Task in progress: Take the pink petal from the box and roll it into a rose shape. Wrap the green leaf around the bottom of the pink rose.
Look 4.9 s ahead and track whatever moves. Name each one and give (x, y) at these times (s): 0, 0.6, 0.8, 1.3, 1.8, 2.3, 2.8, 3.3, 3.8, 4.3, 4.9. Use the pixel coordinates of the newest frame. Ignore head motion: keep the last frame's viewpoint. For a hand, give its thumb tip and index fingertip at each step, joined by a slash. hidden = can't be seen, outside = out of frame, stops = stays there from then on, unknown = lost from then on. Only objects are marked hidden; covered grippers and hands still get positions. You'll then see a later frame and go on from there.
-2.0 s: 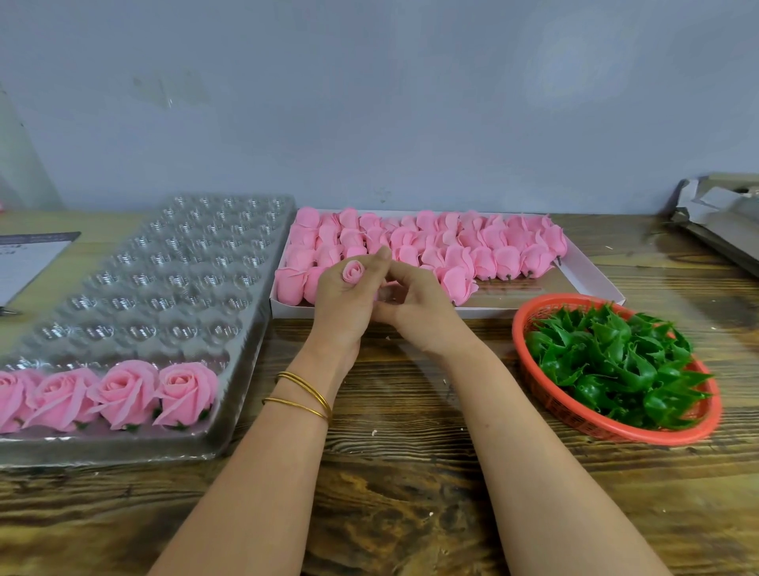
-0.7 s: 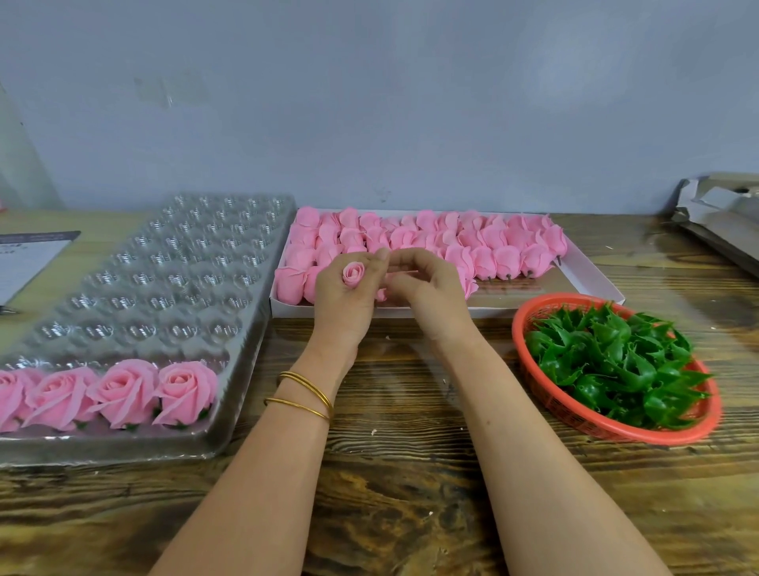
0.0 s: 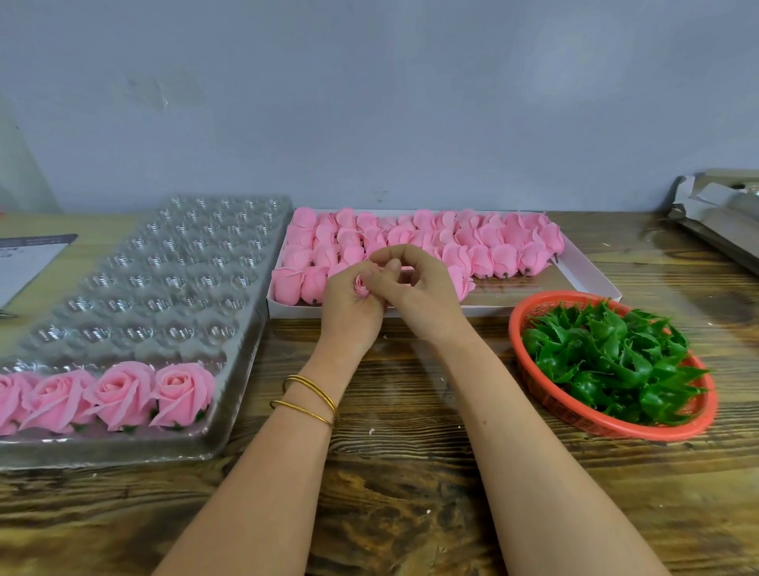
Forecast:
pink rose bud: (361, 285) (363, 281) (361, 279) (359, 279) (358, 279) (358, 279) (359, 278) (357, 278) (357, 278) (354, 277) (340, 272)
green leaf calyx: hidden hidden hidden hidden hidden hidden hidden (581, 278) (541, 236) (431, 261) (407, 281)
left hand: (390, 262)/(398, 278) (388, 260)/(379, 302) (386, 257)/(381, 299) (383, 256)/(381, 297) (382, 257)/(376, 298) (382, 256)/(376, 299) (384, 258)/(383, 295) (383, 257)/(382, 294) (381, 255)/(381, 296) (378, 251)/(379, 291) (360, 240)/(379, 283)
right hand: (363, 272)/(370, 261) (437, 254)/(433, 251) (507, 283)/(493, 288) (539, 349)/(527, 323) (528, 361)/(521, 329) (535, 333)/(522, 320) (542, 315)/(533, 306) (558, 288)/(547, 276) (527, 240)/(500, 227) (419, 263)/(407, 268) (399, 285)/(395, 257)

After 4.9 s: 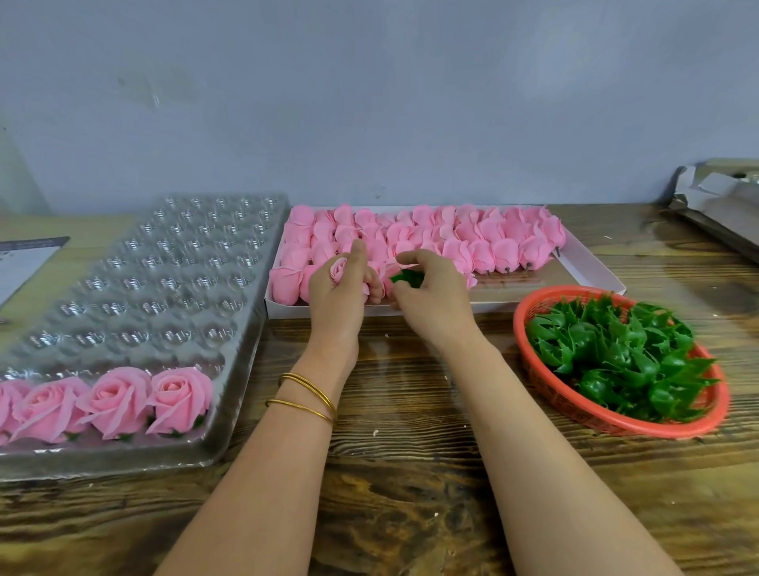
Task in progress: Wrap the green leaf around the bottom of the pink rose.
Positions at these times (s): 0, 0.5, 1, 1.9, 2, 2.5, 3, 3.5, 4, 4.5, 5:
pink rose bud: (340, 271) (353, 284) (353, 279) (357, 279) stops
green leaf calyx: (408, 278) (391, 286) (381, 292) (371, 292) (369, 293) (367, 297) (370, 295) (369, 292) stops
left hand: (360, 237)/(380, 282) (346, 238)/(360, 275) (333, 230)/(355, 274) (345, 232)/(363, 276) (343, 231)/(362, 276) (346, 232)/(366, 277) (346, 232)/(364, 277) (346, 235)/(363, 276) (347, 232)/(365, 277) (346, 234)/(378, 270) (350, 232)/(378, 276)
right hand: (400, 283)/(395, 254) (390, 298)/(379, 274) (377, 307)/(377, 272) (385, 300)/(366, 272) (387, 296)/(368, 275) (373, 297)/(366, 277) (378, 297)/(366, 279) (376, 307)/(367, 282) (372, 303)/(366, 288) (364, 295)/(366, 285) (370, 303)/(366, 287)

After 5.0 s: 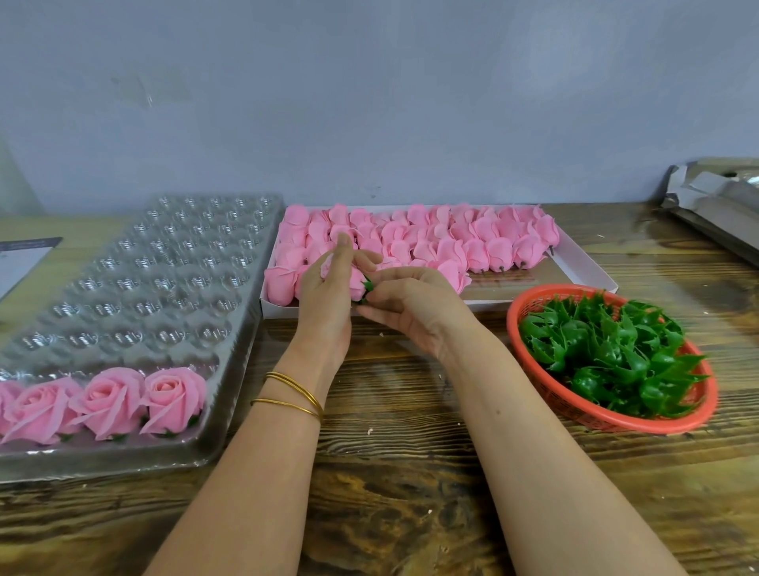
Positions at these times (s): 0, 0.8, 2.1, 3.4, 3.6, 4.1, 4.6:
left hand: (344, 232)/(372, 275) (350, 233)/(386, 248) (347, 234)/(374, 263) (351, 230)/(370, 269) (347, 230)/(368, 268) (357, 232)/(376, 274) (372, 240)/(375, 286)
right hand: (365, 302)/(360, 286) (370, 296)/(362, 280) (361, 301)/(364, 271) (359, 295)/(353, 278) (362, 293)/(352, 286) (359, 295)/(356, 275) (358, 304)/(358, 286)

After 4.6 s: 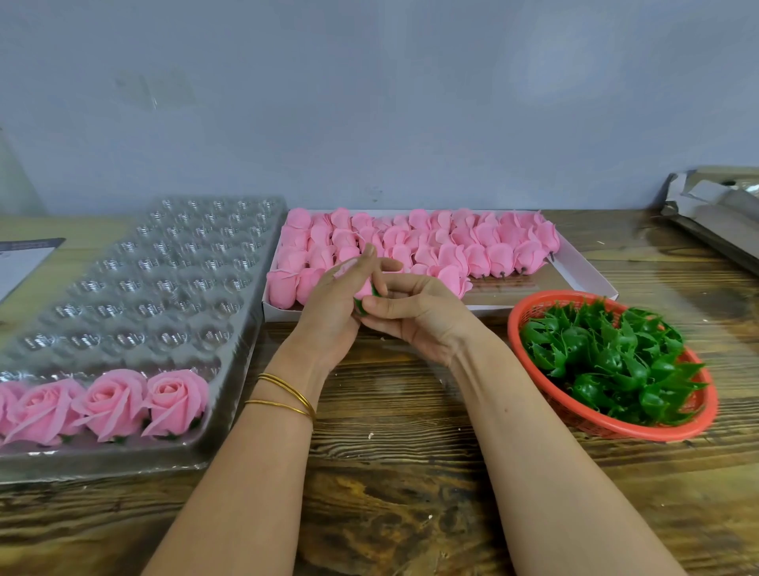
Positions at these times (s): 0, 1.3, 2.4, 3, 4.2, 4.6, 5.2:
pink rose bud: (359, 283) (351, 274) (374, 290) stops
left hand: (375, 245)/(377, 290) (395, 267)/(394, 276) (387, 289)/(399, 299) (376, 279)/(386, 300) (393, 282)/(402, 290) (390, 287)/(398, 294) (377, 287)/(391, 302)
right hand: (360, 308)/(360, 290) (364, 303)/(348, 276) (367, 255)/(355, 262) (370, 253)/(345, 276) (388, 267)/(378, 271) (368, 261)/(366, 267) (351, 279)/(352, 274)

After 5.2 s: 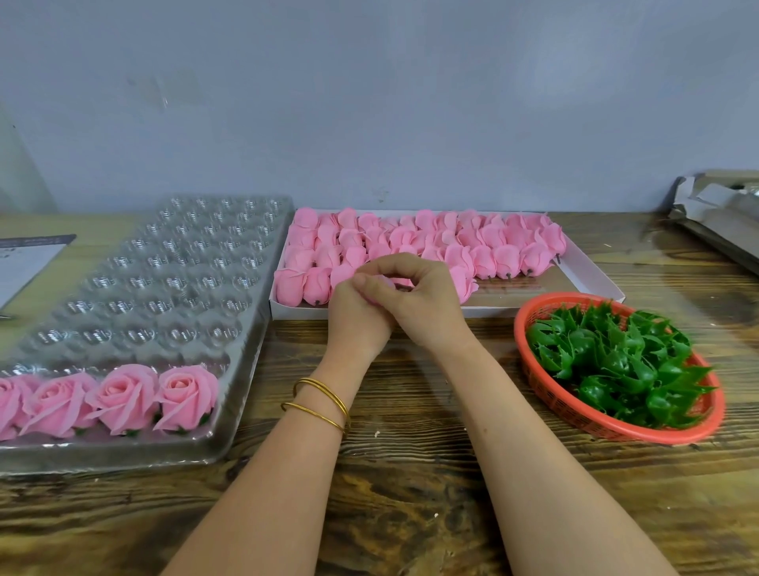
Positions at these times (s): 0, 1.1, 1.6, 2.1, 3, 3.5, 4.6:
pink rose bud: (378, 289) (401, 297) (398, 305) (399, 292) (403, 303) (405, 304) (396, 294)
left hand: (384, 287)/(398, 301) (433, 316)/(436, 301) (438, 325)/(438, 311) (434, 330)/(440, 312) (439, 344)/(424, 334) (439, 350)/(424, 309) (428, 344)/(419, 317)
right hand: (358, 278)/(360, 273) (386, 261)/(388, 262) (365, 276)/(363, 275) (356, 294)/(356, 275) (394, 263)/(384, 274) (385, 268)/(365, 290) (368, 310)/(364, 300)

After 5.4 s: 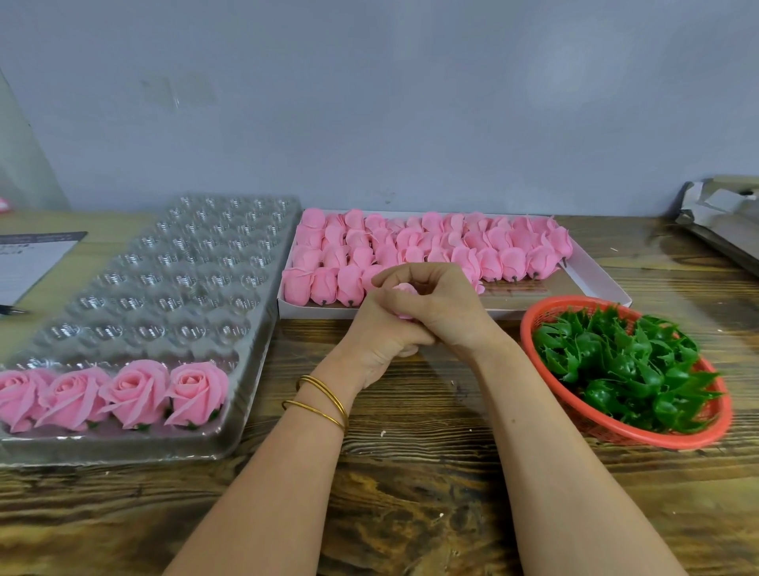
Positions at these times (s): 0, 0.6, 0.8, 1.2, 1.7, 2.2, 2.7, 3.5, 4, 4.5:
pink rose bud: (404, 295) (399, 289) (399, 291) (395, 296) (390, 289) (389, 289) (384, 287) (404, 299) (405, 301) (387, 288)
left hand: (430, 345)/(421, 320) (423, 334)/(425, 312) (432, 334)/(435, 312) (429, 314)/(429, 290) (408, 297)/(420, 301) (418, 307)/(409, 306) (401, 291)/(411, 306) (430, 328)/(439, 299) (436, 333)/(436, 297) (426, 323)/(424, 298)
right hand: (378, 299)/(380, 297) (370, 293)/(367, 278) (372, 301)/(362, 275) (385, 272)/(383, 268) (367, 297)/(367, 277) (375, 289)/(372, 261) (360, 300)/(352, 275) (428, 233)/(392, 269) (406, 253)/(393, 291) (395, 250)/(363, 274)

